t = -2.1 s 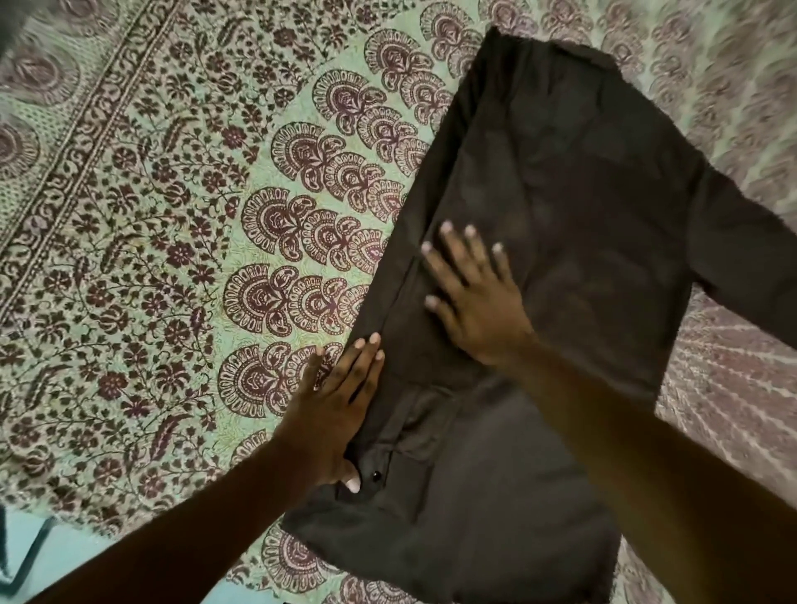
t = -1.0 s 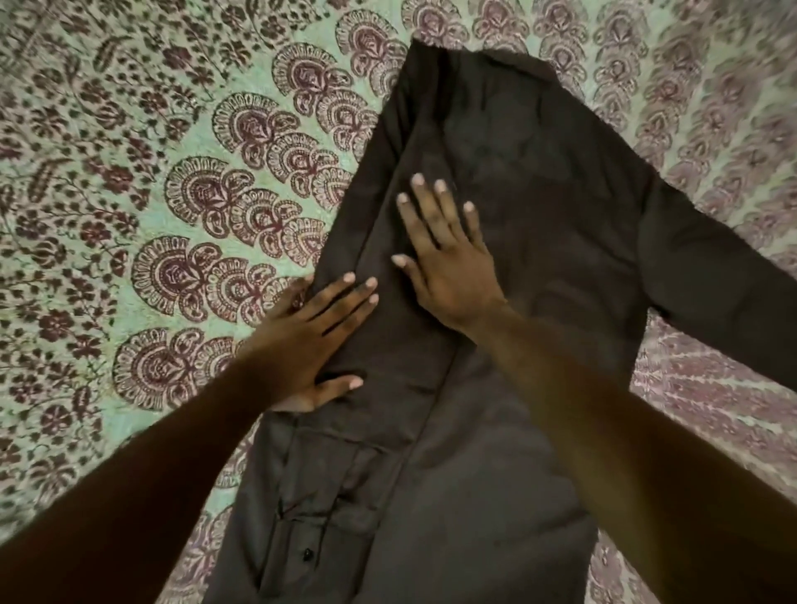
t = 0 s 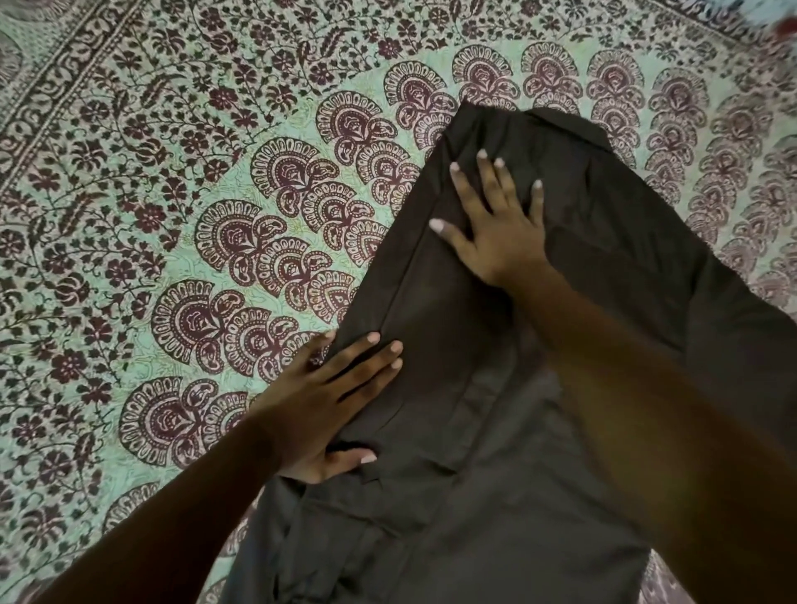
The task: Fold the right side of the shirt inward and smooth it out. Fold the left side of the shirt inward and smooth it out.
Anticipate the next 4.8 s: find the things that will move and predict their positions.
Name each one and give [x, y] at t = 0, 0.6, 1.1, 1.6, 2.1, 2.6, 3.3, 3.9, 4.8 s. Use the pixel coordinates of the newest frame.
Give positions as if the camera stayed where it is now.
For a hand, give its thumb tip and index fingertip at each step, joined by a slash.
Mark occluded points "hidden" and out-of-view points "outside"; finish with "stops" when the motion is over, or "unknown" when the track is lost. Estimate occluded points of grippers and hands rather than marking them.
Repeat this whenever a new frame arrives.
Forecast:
dark brown button-up shirt: [504, 399] [504, 399] [504, 399] [504, 399] [504, 399] [504, 399] [542, 377] [492, 408] [483, 386]
left hand: [371, 446]/[388, 354] [377, 448]/[387, 355] outside/[340, 510] outside/[343, 520] [618, 580]/[618, 517] [783, 521]/outside outside [617, 314]/[658, 323] [321, 152]/[315, 92]
right hand: [437, 222]/[458, 169] [460, 388]/[496, 342] outside/[379, 539] outside/[363, 594] outside/[646, 594] outside outside outside [583, 304]/[591, 300]

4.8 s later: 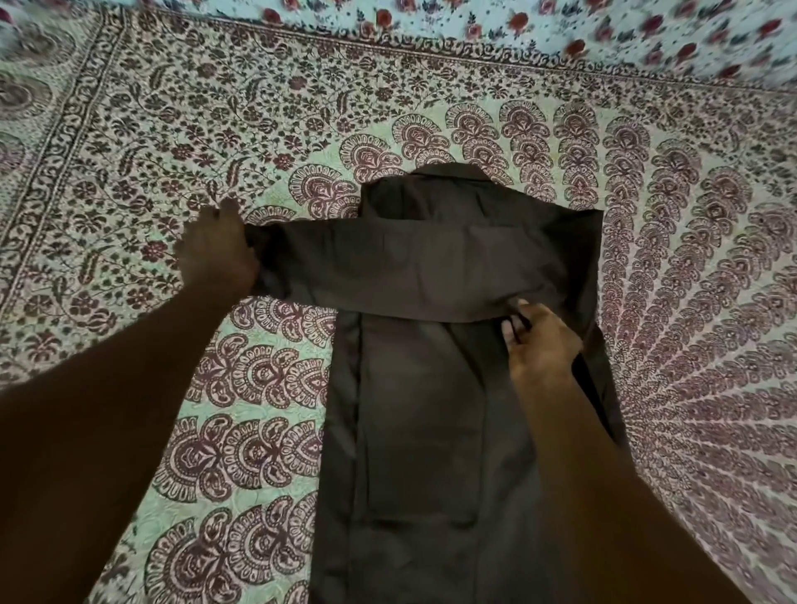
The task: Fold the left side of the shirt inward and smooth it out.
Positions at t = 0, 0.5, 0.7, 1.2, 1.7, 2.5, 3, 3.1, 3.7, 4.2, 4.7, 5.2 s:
dark brown button-up shirt: [471, 405] [471, 410] [466, 402] [445, 399] [449, 399] [451, 411] [444, 417] [443, 418] [433, 432] stops
left hand: [255, 266]/[233, 221] [332, 273]/[316, 243] [349, 268]/[332, 231] [413, 301]/[393, 254] [558, 490]/[554, 467] outside outside outside outside outside/[595, 603] [627, 538]/[588, 479] [584, 454]/[569, 400]
right hand: [516, 306]/[522, 299] [498, 300]/[507, 294] [535, 321]/[557, 314] [541, 355]/[567, 332] [630, 520]/[599, 465] outside outside outside [590, 454]/[585, 397] [567, 421]/[560, 357] [586, 380]/[564, 331] [563, 308]/[563, 257]

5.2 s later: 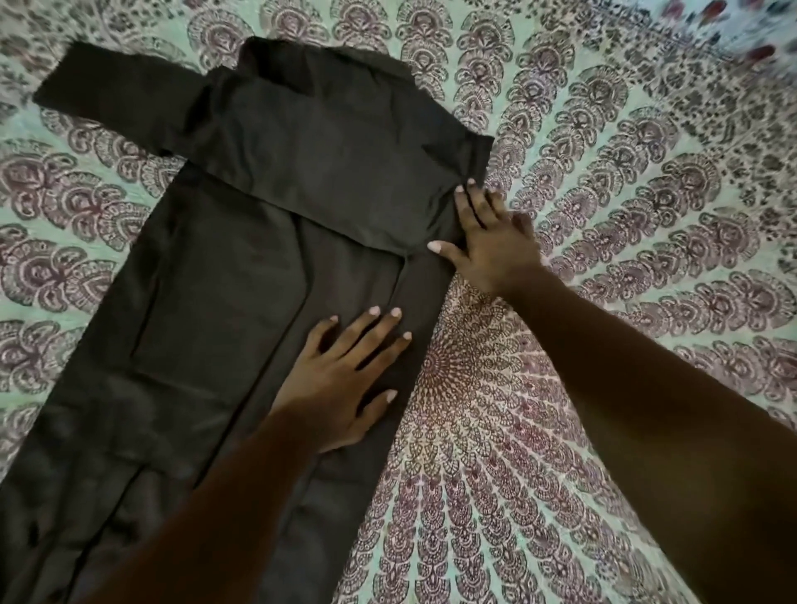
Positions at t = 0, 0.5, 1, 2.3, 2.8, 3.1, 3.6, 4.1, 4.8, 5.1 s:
left hand: [389, 387]/[399, 332] [385, 390]/[399, 330] [383, 393]/[399, 330] [382, 392]/[398, 329] [384, 390]/[398, 328] [380, 393]/[386, 332] outside/[272, 562] outside/[278, 570] [252, 579]/[280, 508] [254, 371]/[261, 325]
right hand: [436, 240]/[462, 191] [422, 233]/[453, 186] [448, 160]/[461, 160] [427, 218]/[458, 175] [442, 207]/[473, 169] [413, 340]/[428, 298] [302, 591]/[331, 518] outside/[305, 591] [317, 599]/[336, 544] [348, 397]/[347, 370]

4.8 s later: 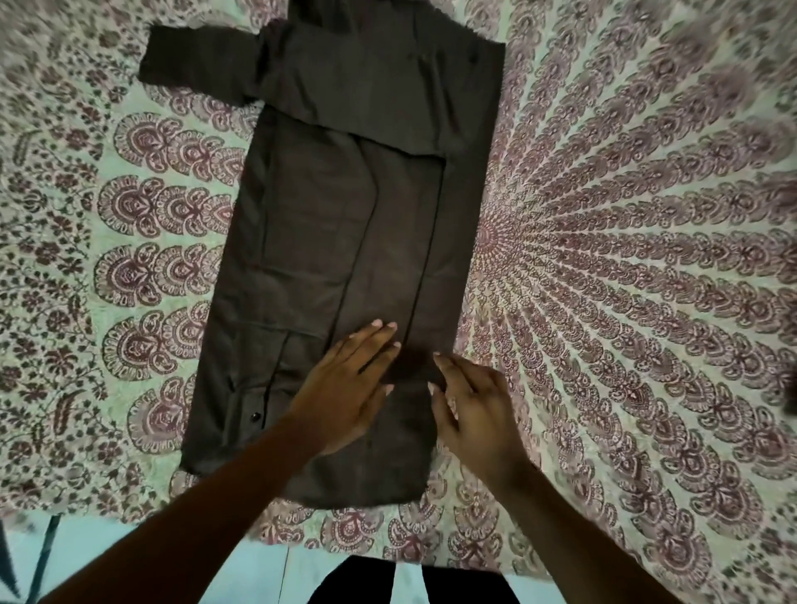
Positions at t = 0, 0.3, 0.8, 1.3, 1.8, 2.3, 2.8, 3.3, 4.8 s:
dark brown button-up shirt: [355, 237] [355, 237] [355, 237] [378, 233] [367, 214] [363, 218] stops
left hand: [388, 381]/[395, 340] [362, 240]/[356, 212] [216, 74]/[209, 56] [201, 57]/[184, 60] [340, 239]/[355, 229] [326, 395]/[359, 371] [345, 431]/[346, 417] [322, 426]/[322, 424] [402, 228]/[404, 182]
right hand: [437, 385]/[441, 354] [434, 246]/[427, 231] [345, 106]/[352, 94] [344, 136]/[351, 112] [367, 153]/[369, 161] [398, 325]/[409, 323] [379, 388]/[410, 345] [381, 415]/[418, 361] [471, 47]/[488, 38]

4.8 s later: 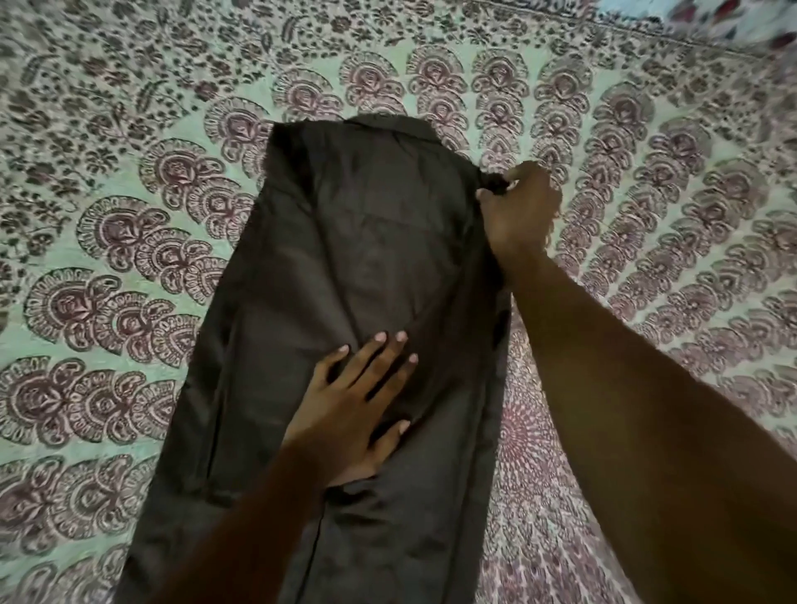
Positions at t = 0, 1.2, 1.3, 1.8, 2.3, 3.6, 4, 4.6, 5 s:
left hand: [400, 418]/[404, 354] [392, 413]/[375, 342] [392, 413]/[375, 342] [393, 414]/[375, 341] [390, 413]/[373, 341] [352, 599]/[378, 486] outside/[349, 551] outside/[350, 559] outside/[161, 588]
right hand: [487, 193]/[506, 181] [517, 218]/[524, 200] [504, 210]/[500, 189] [470, 229]/[460, 224] [465, 275]/[502, 226] outside outside outside outside

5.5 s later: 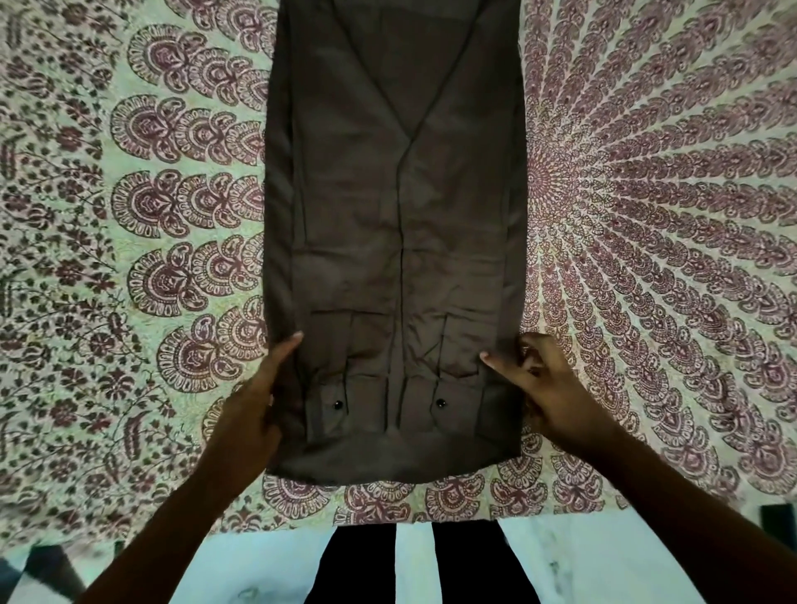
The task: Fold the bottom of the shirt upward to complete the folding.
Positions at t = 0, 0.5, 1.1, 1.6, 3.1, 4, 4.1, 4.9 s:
dark brown button-up shirt: [396, 193] [398, 198] [398, 168] [399, 132] [395, 106] [401, 43] [401, 5] [396, 6]
left hand: [283, 403]/[300, 337] [283, 386]/[315, 354] [298, 243]/[311, 222] [294, 165]/[295, 162] [367, 200]/[352, 144] [265, 139]/[283, 129] [248, 51]/[272, 54] outside
right hand: [522, 392]/[488, 350] [503, 403]/[463, 371] [498, 280]/[484, 254] [500, 157]/[501, 177] [420, 199]/[438, 149] [517, 182]/[514, 164] [535, 121]/[528, 94] outside

